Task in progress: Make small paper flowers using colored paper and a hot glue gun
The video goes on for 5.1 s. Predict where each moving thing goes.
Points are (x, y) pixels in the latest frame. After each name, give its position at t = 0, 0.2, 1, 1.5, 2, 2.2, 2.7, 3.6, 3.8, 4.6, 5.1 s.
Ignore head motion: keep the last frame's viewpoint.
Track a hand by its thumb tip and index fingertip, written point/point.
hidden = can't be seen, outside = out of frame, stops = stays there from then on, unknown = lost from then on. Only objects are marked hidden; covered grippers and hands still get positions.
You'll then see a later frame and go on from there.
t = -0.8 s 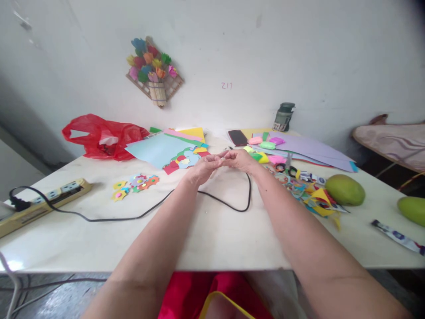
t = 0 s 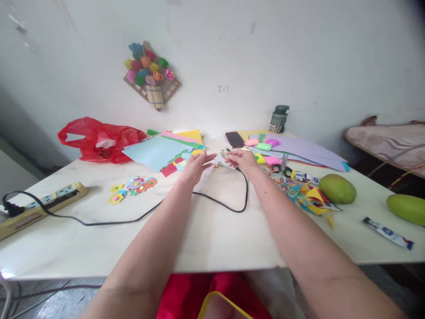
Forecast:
small lilac paper cutout: hidden (216, 165) hidden hidden (215, 166) (217, 165) (215, 161) (221, 166) (221, 166) (225, 163) (221, 166)
left hand: (207, 150)/(210, 157) (208, 152)/(209, 159) (206, 157)/(203, 163) (199, 156)/(200, 160) (199, 155)/(199, 159) (205, 153)/(204, 161) (213, 162)/(215, 165) (221, 169)/(218, 169) (222, 169)/(218, 169) (222, 161)/(219, 161) (216, 158)/(217, 159)
right hand: (228, 156)/(227, 156) (226, 155)/(227, 159) (218, 167)/(217, 167) (214, 167)/(214, 169) (216, 167)/(216, 169) (223, 163)/(221, 165) (221, 163)/(219, 164) (221, 164)/(226, 167) (222, 167)/(225, 167) (231, 163)/(235, 166) (227, 166)/(227, 162)

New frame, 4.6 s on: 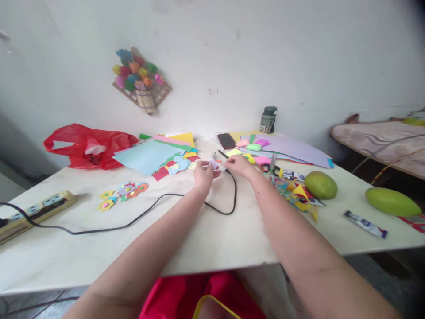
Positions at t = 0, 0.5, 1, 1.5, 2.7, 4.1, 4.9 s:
yellow clay packet: (250, 159) (250, 159) hidden hidden (245, 158) (218, 176) (213, 169)
left hand: (212, 164)/(210, 163) (207, 161)/(207, 161) (213, 168)/(211, 171) (217, 173)/(214, 176) (210, 170)/(209, 173) (214, 162)/(214, 165) (220, 167)/(217, 167)
right hand: (222, 165)/(226, 167) (219, 168)/(218, 164) (242, 155)/(241, 157) (238, 159)/(243, 168) (243, 162)/(248, 158) (218, 163)/(219, 165) (217, 161)/(219, 164)

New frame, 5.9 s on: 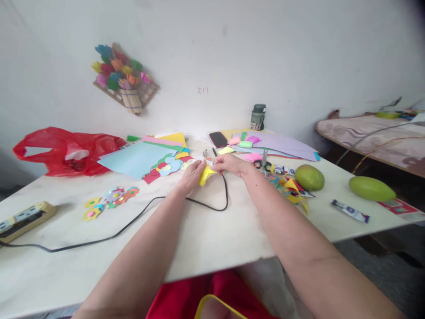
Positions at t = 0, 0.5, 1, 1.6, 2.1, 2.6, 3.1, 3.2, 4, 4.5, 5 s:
left hand: (208, 160)/(207, 170) (205, 158)/(206, 168) (206, 161)/(203, 162) (211, 172)/(204, 157) (212, 172)/(205, 158) stops

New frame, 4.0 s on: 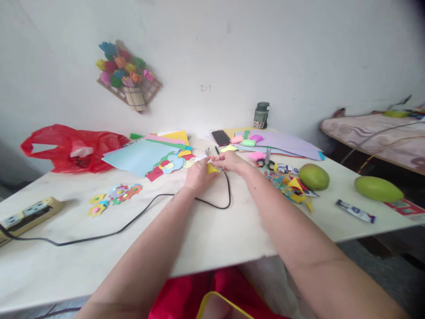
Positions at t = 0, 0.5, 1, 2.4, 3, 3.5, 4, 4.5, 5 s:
right hand: (212, 164)/(214, 165) (214, 162)/(214, 165) (217, 165)/(214, 164) (217, 167)/(212, 166) (215, 166)/(213, 165) (215, 166)/(216, 167) (215, 166)/(213, 164) (216, 165)/(215, 166) (219, 159)/(217, 160)

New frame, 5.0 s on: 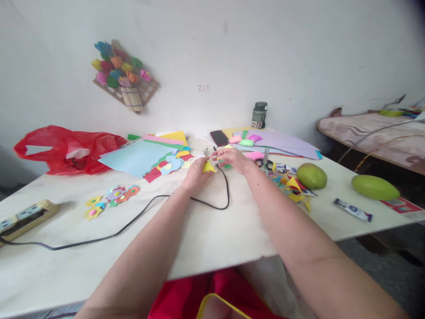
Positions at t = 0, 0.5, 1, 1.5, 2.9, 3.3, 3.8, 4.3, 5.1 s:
yellow clay packet: (209, 167) (210, 169) (209, 168) (209, 167) (209, 167) (209, 170) (208, 175) (208, 176) (234, 154)
left hand: (211, 172)/(209, 159) (212, 175)/(209, 159) (212, 173)/(209, 158) (213, 173)/(207, 155) (217, 172)/(207, 155) (215, 169)/(207, 155) (209, 162)/(206, 167) (210, 162)/(206, 167) (209, 158)/(206, 159)
right hand: (218, 159)/(216, 160) (222, 155)/(221, 156) (218, 157)/(221, 156) (216, 156)/(218, 158) (211, 162)/(214, 166) (212, 160)/(216, 165) (212, 164)/(216, 167) (212, 165)/(216, 168) (238, 146)/(234, 144)

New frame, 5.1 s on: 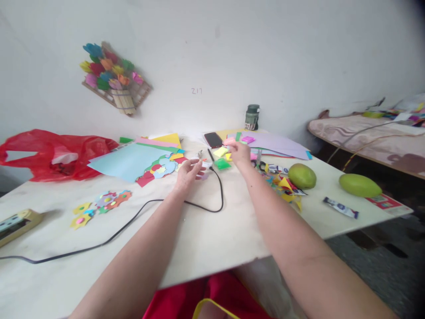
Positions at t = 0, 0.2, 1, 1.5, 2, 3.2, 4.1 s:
left hand: (202, 161)/(200, 161) (200, 160)/(199, 162) (194, 162)/(195, 165) (193, 165)/(194, 167) (193, 165)/(195, 168) (194, 166)/(195, 168) (203, 173)/(199, 172)
right hand: (232, 148)/(228, 146) (215, 157)/(211, 156) (214, 158)/(212, 160) (210, 162)/(211, 162) (209, 160)/(210, 162) (212, 160)/(209, 160) (208, 161)/(209, 164)

